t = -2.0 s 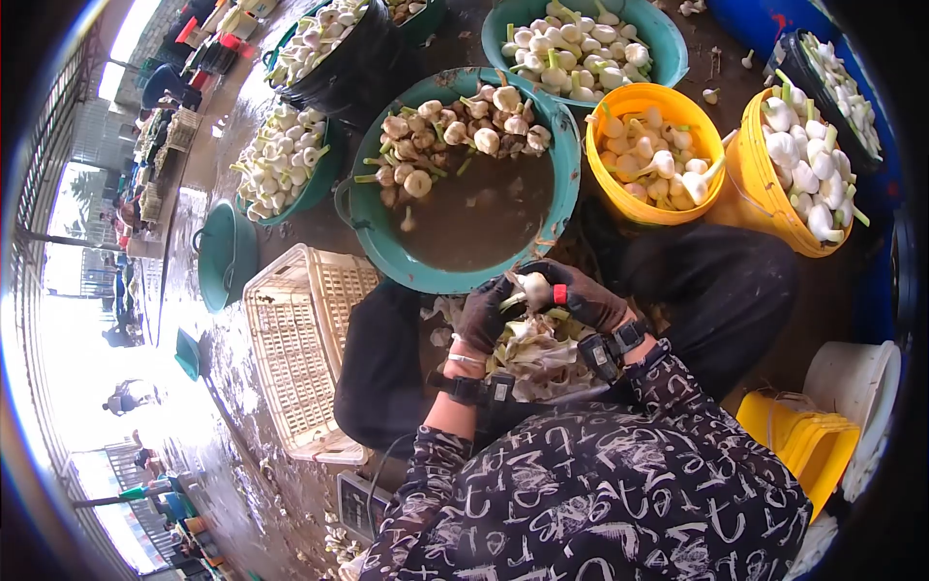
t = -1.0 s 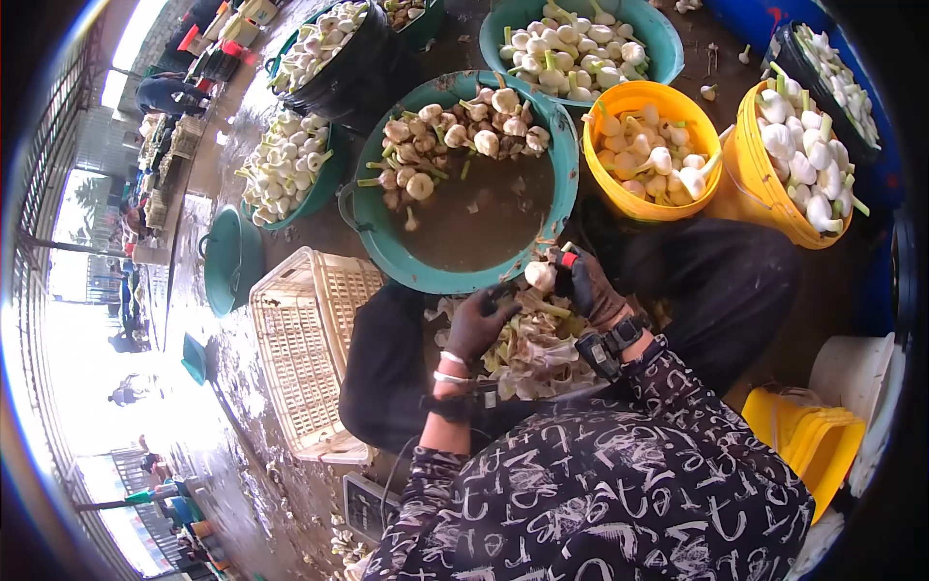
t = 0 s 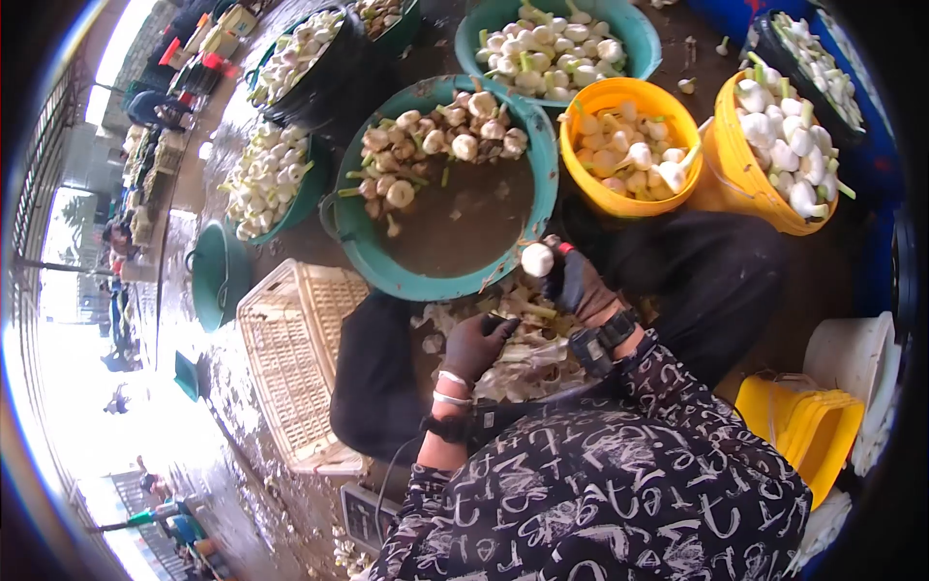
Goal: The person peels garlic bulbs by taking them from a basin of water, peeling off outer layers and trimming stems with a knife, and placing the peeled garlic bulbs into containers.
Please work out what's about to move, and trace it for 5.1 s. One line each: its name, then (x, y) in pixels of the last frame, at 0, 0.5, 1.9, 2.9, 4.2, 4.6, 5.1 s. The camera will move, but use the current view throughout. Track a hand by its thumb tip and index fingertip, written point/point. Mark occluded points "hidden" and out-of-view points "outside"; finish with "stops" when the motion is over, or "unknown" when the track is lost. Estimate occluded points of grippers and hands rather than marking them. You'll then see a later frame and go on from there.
small knife with red band: (565, 248) (663, 125) (540, 266) (555, 286) (557, 268) (552, 260) (537, 266)
small garlic bulb: (393, 228) (393, 228) (499, 266) (525, 286) (528, 276) (517, 268) (504, 258)
left hand: (514, 330)/(502, 325) (530, 312)/(517, 300) (536, 280)/(520, 256) (517, 302)/(514, 290) (518, 301)/(520, 304) (451, 255)/(440, 262) (401, 182)/(411, 189)
right hand: (556, 236)/(542, 243) (657, 121)/(664, 113) (527, 256)/(537, 258) (534, 292)/(531, 278) (544, 264)/(532, 277) (543, 255)/(527, 271) (524, 264)/(526, 270)

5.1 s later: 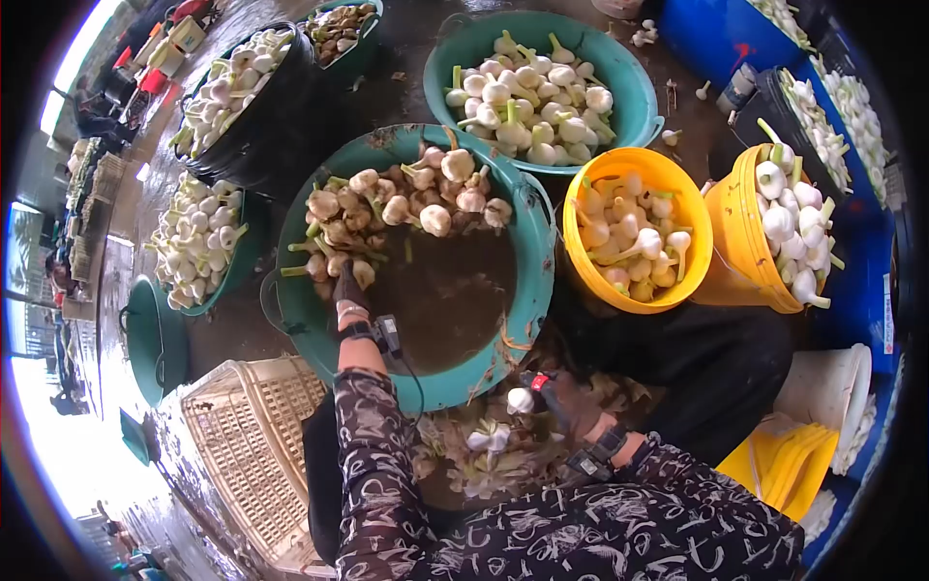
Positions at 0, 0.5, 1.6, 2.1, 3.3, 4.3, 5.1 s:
small knife with red band: (540, 382) (638, 339) (545, 407) (545, 416) (565, 369) (526, 383) (550, 413)
small garlic bulb: (520, 399) (679, 278) hidden hidden hidden hidden hidden
large garlic bulb with green stem: (360, 273) (522, 409) (536, 449) (534, 465) (552, 417) hidden hidden
brownish garlic bulb: hidden hidden hidden hidden hidden (496, 388) (534, 430)
left hand: (357, 259)/(368, 265) (521, 397)/(500, 370) (517, 426)/(517, 419) (486, 434)/(492, 424) (540, 446)/(536, 434) (507, 395)/(487, 376) (522, 440)/(514, 417)
right hand: (527, 382)/(527, 385) (619, 333)/(591, 356) (535, 408)/(527, 399) (533, 419)/(529, 411) (556, 364)/(545, 372) (516, 375)/(518, 378) (536, 431)/(525, 426)

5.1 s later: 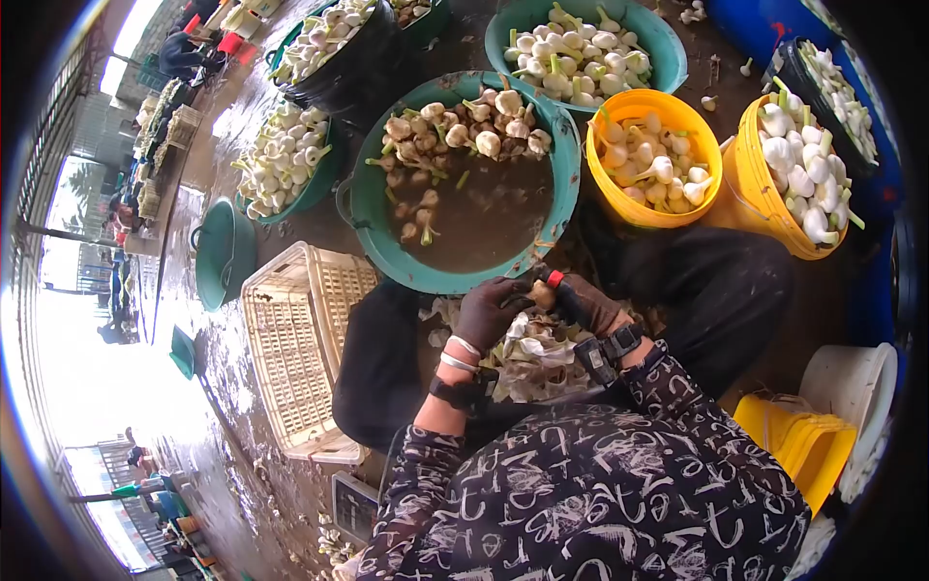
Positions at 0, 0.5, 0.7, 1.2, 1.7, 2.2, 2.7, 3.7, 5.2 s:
small knife with red band: (555, 279) (558, 275) (556, 273) (559, 271) (566, 261) (632, 198) (549, 257) (544, 287) (552, 291)
brownish garlic bulb: (540, 295) (536, 285) (541, 293) (540, 288) (541, 268) (607, 154) hidden hidden hidden
garlic bulb with green stem: (425, 218) (425, 218) (425, 218) (425, 218) (425, 218) (425, 218) (502, 234) (519, 290) (518, 280)
left hand: (529, 305)/(524, 281) (502, 291)/(510, 281) (515, 304)/(520, 302) (508, 314)/(512, 316) (518, 296)/(503, 284) (468, 260)/(453, 254) (488, 244)/(483, 238) (531, 296)/(526, 282) (504, 294)/(503, 281)
right hand: (540, 292)/(533, 290) (544, 276)/(538, 270) (537, 298)/(536, 280) (546, 282)/(538, 277) (555, 256)/(538, 260) (624, 184)/(578, 186) (539, 245)/(531, 249) (535, 278)/(536, 282) (543, 289)/(521, 262)

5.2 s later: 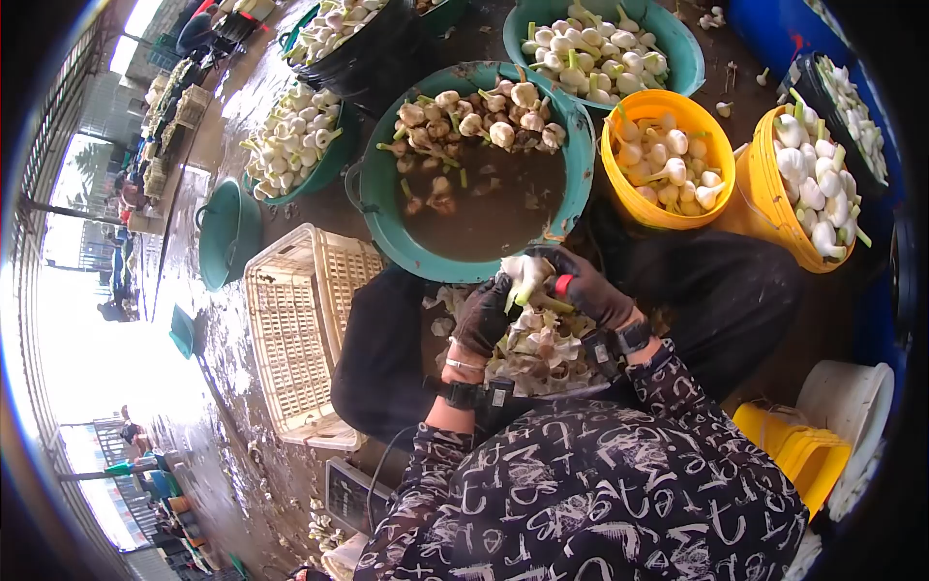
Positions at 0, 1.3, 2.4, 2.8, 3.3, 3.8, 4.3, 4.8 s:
small knife with red band: (562, 285) (633, 149) (578, 262) (578, 275) (567, 305) (584, 283) (596, 265) (579, 258)
garlic bulb with green stem: (528, 272) (582, 96) hidden hidden hidden hidden hidden hidden
brownish garlic bulb: (440, 186) (440, 186) (550, 271) (565, 297) (557, 284) (551, 285) (556, 275) (554, 274)
garlic bulb with green stem: hidden hidden (447, 186) (447, 186) (447, 186) (447, 186) (447, 186) (487, 202)
left hand: (513, 286)/(512, 273) (460, 205)/(450, 201) (562, 283)/(543, 257) (551, 300)/(551, 283) (539, 285)/(539, 273) (522, 270)/(524, 261) (469, 277)/(478, 278) (470, 180)/(438, 177)
right hand: (553, 283)/(532, 253) (623, 140)/(580, 139) (565, 256)/(549, 252) (560, 303)/(553, 293) (547, 307)/(544, 271) (563, 278)/(545, 276) (582, 262)/(549, 264) (568, 249)/(547, 257)

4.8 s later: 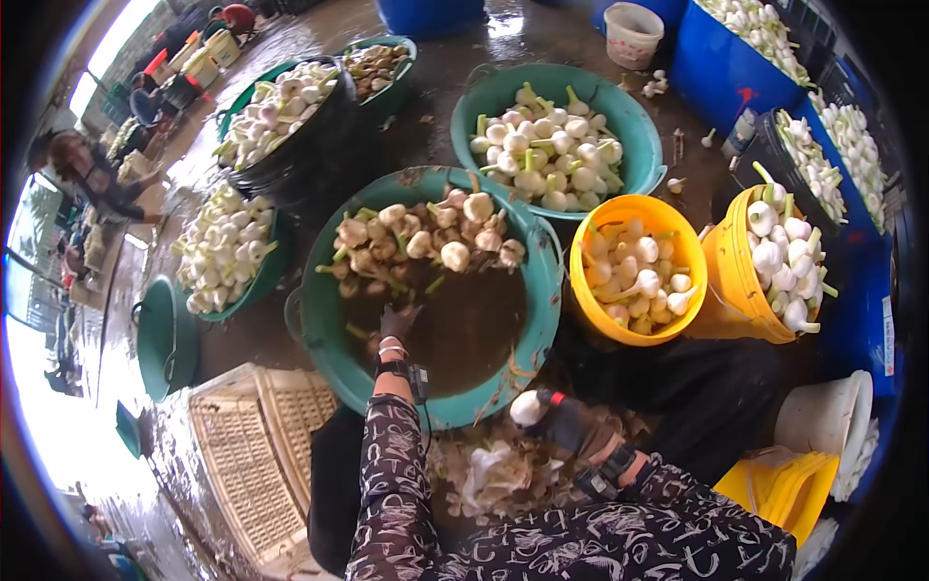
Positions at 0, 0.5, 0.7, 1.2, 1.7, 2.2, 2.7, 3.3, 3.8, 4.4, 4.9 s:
small knife with red band: (557, 398) (573, 397) (648, 353) (562, 435) (552, 438) (545, 466) (578, 389) (602, 366) (542, 414) (558, 424) (548, 430)
brownish garlic bulb: (527, 408) (541, 398) (581, 245) hidden hidden hidden hidden hidden hidden hidden hidden
garlic bulb with green stem: (460, 364) (491, 365) (522, 401) (529, 445) (537, 449) (510, 436) (551, 395) (675, 264) (667, 260) stops
garlic bulb with green stem: hidden hidden (487, 419) (487, 419) (487, 419) (487, 419) (487, 419) (444, 349) (522, 420) (527, 449) (533, 437)
left hand: (423, 308)/(387, 303) (491, 377)/(490, 362) (529, 410)/(520, 383) (549, 465)/(533, 434) (538, 459)/(532, 442) (511, 454)/(509, 435) (486, 535)/(492, 523) (459, 345)/(439, 340) (535, 429)/(515, 399) (546, 458)/(526, 427) (523, 440)/(519, 428)
right hand: (545, 391)/(523, 399) (549, 417)/(545, 399) (620, 346)/(592, 344) (547, 433)/(549, 437) (540, 451)/(534, 440) (536, 461)/(521, 445) (570, 387)/(553, 395) (596, 346)/(560, 360) (534, 407)/(537, 401) (544, 421)/(539, 423) (534, 436)/(528, 425)

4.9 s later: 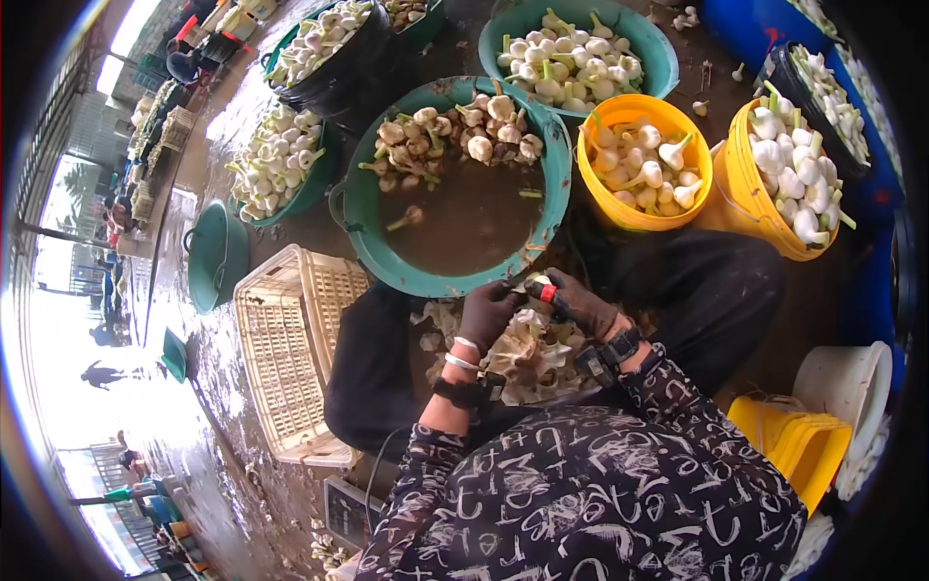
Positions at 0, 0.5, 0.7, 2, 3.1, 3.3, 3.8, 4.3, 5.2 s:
small knife with red band: (547, 292) (534, 305) (565, 268) (553, 262) (541, 269) (546, 281) (560, 271) (559, 286) (579, 258)
garlic bulb with green stem: (528, 289) (513, 286) (537, 281) (526, 269) hidden hidden hidden hidden hidden
garlic bulb with long green stem: (414, 215) (414, 215) (414, 215) (414, 215) (511, 283) (518, 293) (530, 281) (522, 285) (549, 269)
left hand: (522, 295)/(520, 286) (498, 287)/(506, 279) (499, 313)/(508, 311) (432, 224)/(440, 231) (530, 288)/(515, 262) (537, 299)/(523, 276) (529, 290)/(502, 251) (510, 301)/(506, 281) (461, 349)/(472, 339)
right hand: (532, 293)/(530, 286) (530, 300)/(524, 282) (558, 261)/(543, 263) (546, 254)/(537, 257) (536, 258)/(538, 262) (537, 275)/(541, 278) (549, 267)/(531, 279) (538, 290)/(523, 262) (565, 257)/(549, 255)

